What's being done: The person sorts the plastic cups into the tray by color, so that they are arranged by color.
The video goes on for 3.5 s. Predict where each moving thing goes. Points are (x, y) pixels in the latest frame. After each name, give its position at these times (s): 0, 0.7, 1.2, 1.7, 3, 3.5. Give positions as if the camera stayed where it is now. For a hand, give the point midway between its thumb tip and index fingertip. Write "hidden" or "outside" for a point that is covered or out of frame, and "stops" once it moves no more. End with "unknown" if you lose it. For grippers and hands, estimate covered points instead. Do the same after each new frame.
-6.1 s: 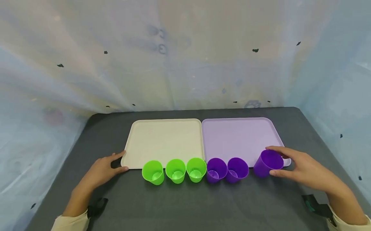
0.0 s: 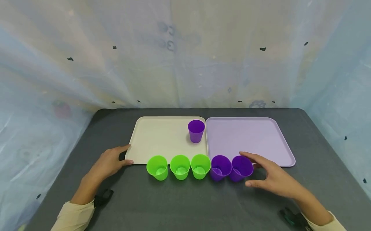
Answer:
purple plastic cup: (241, 168) (241, 167) (247, 163) (251, 160) (243, 140) (230, 135)
right hand: (242, 169) (240, 166) (246, 162) (249, 158) (241, 140) (228, 134)

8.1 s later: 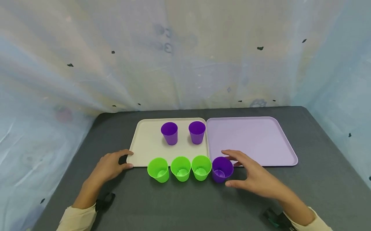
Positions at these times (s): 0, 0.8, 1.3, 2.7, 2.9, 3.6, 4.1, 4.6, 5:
purple plastic cup: (222, 169) (223, 169) (225, 168) (228, 166) (228, 167) (230, 165) (232, 160) (228, 148) (220, 139)
right hand: (222, 169) (218, 169) (221, 168) (224, 166) (224, 167) (226, 165) (228, 160) (224, 148) (216, 139)

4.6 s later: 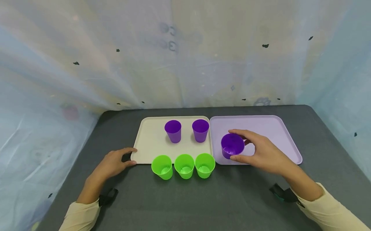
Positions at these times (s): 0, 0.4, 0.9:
purple plastic cup: (232, 146) (224, 137) (213, 127)
right hand: (228, 146) (220, 137) (208, 128)

